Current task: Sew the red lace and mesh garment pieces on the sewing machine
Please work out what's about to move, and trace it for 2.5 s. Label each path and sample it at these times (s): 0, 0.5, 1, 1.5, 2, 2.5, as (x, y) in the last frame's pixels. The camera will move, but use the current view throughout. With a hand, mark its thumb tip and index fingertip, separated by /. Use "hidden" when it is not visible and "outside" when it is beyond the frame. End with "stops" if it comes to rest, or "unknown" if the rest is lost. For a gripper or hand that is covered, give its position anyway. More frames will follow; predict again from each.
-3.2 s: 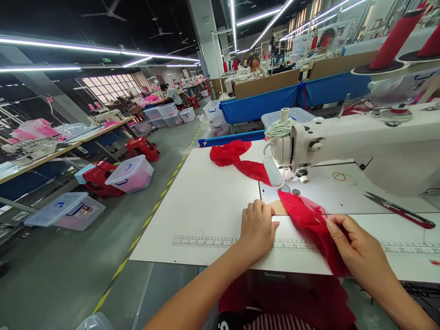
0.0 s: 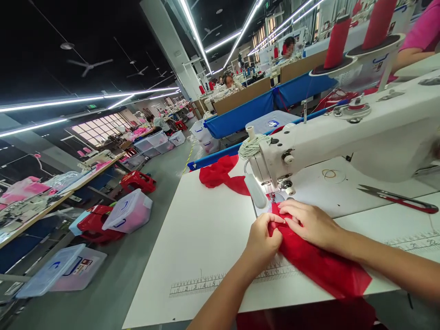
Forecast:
red lace and mesh garment piece: (315, 255) (306, 245) (303, 244) (312, 245) (313, 249) (312, 251)
left hand: (272, 232)/(280, 225) (261, 214)/(260, 221) (257, 207)/(260, 211) (288, 235)/(278, 211) (285, 229)/(278, 214) (283, 224)/(282, 227)
right hand: (289, 216)/(280, 218) (296, 218)/(275, 213) (297, 217)/(278, 218) (296, 217)/(278, 215) (300, 217)/(279, 214) (295, 217)/(277, 212)

